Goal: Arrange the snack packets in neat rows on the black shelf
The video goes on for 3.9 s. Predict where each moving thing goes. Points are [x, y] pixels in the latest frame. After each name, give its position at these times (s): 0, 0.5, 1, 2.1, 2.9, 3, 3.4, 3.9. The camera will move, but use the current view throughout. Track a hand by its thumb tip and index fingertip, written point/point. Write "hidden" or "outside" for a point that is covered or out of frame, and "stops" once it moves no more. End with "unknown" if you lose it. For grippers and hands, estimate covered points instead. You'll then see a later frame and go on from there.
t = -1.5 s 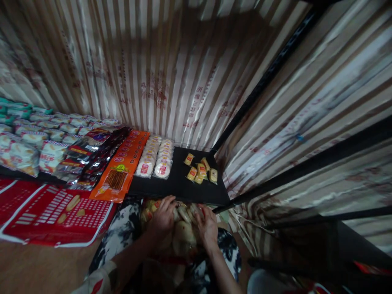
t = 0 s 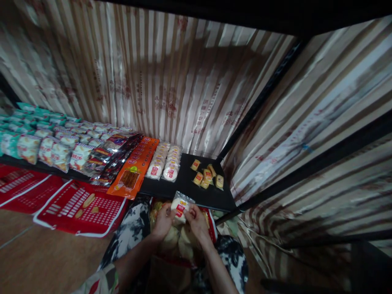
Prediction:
white round cake packet with red label: [180, 208] [170, 183] [169, 178] [169, 178] [169, 178] [169, 178] [169, 178] hidden
white round cake packet with red label: hidden hidden hidden hidden [182, 215] [180, 211] [170, 196] [169, 183]
left hand: [174, 209]/[176, 207] [166, 197]/[170, 184] [167, 192]/[172, 181] [176, 229]/[183, 225] [175, 216]/[178, 211] [173, 213]/[175, 209] [163, 201]/[163, 191] [164, 194]/[168, 185]
right hand: [185, 209]/[185, 208] [174, 183]/[174, 183] [174, 178]/[176, 177] [205, 224]/[203, 222] [194, 210]/[195, 205] [189, 210]/[192, 204] [176, 195]/[178, 191] [174, 182]/[176, 178]

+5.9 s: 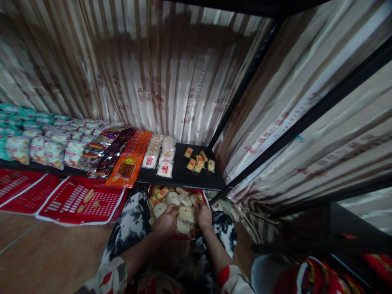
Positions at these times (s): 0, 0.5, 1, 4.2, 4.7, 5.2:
white round cake packet with red label: hidden [190, 201] [166, 187] [165, 168] stops
white round cake packet with red label: hidden hidden hidden [181, 199] [171, 187] [164, 183]
left hand: [174, 218]/[180, 216] [177, 205]/[178, 193] [159, 187]/[160, 184] unknown
right hand: [197, 206]/[195, 203] [200, 196]/[196, 195] [171, 184]/[174, 180] [186, 204]/[190, 201] [179, 195]/[176, 193] [172, 191]/[167, 190]

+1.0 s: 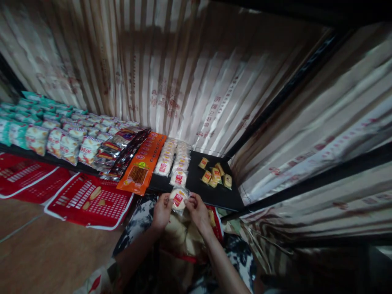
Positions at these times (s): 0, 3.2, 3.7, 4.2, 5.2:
white round cake packet with red label: [178, 199] [179, 178] stops
white round cake packet with red label: hidden [197, 218] [188, 204] [181, 198] [181, 189]
right hand: [186, 199]/[189, 194] [203, 226]/[206, 222] [197, 216]/[194, 213] [190, 210]/[185, 208] [185, 188]/[185, 187]

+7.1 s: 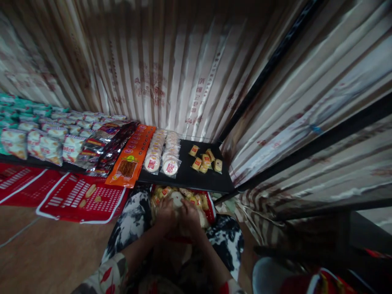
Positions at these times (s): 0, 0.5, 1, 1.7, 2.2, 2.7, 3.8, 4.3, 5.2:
white round cake packet with red label: [176, 199] [181, 197] [176, 195] [158, 189] [149, 170] [151, 167] stops
white round cake packet with red label: hidden hidden hidden hidden hidden hidden hidden [167, 213] [166, 204]
left hand: [171, 212]/[172, 200] [177, 207]/[180, 202] [181, 199]/[184, 198] [154, 191]/[154, 185] [148, 178]/[151, 167] [149, 176]/[152, 166] [156, 187]/[160, 181] [161, 219]/[165, 213] [160, 196]/[163, 195]
right hand: [184, 208]/[181, 201] [182, 208]/[180, 199] [180, 207]/[179, 194] [164, 189]/[165, 186] [156, 170]/[157, 170] [166, 172]/[168, 163] [176, 185]/[173, 180] [178, 220]/[172, 215] [170, 206]/[172, 199]

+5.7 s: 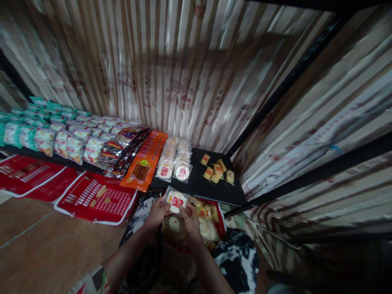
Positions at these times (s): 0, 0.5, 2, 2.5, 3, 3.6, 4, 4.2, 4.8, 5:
white round cake packet with red label: [176, 202] [181, 191] [181, 175] [181, 175] [181, 175] [181, 175] [181, 175] hidden hidden hidden
white round cake packet with red label: hidden hidden hidden [183, 207] [187, 207] [185, 210] [182, 192] [181, 184] [182, 179] [182, 178]
left hand: [172, 203]/[172, 202] [172, 189]/[174, 179] [203, 231]/[216, 250] unknown
right hand: [182, 205]/[184, 203] [186, 192]/[186, 189] unknown

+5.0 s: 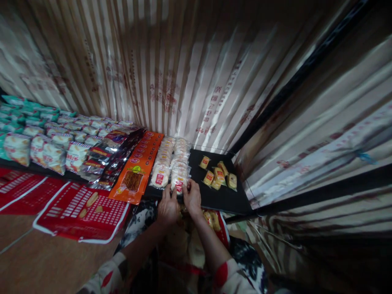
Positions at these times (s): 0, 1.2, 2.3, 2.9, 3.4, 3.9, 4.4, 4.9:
white round cake packet with red label: hidden [176, 244] [167, 216] [161, 204] [158, 185] stops
left hand: [175, 201]/[177, 187] [172, 251]/[174, 241] [162, 214]/[163, 210] [156, 203]/[159, 196] [157, 199]/[161, 187] [157, 198]/[160, 184] [168, 233]/[174, 220] [169, 247]/[175, 242]
right hand: [185, 185]/[186, 180] [186, 252]/[177, 234] [176, 220]/[177, 217] [168, 204]/[169, 197] [164, 188]/[164, 187] [169, 213]/[164, 208] [176, 264]/[174, 245] [183, 246]/[178, 243]

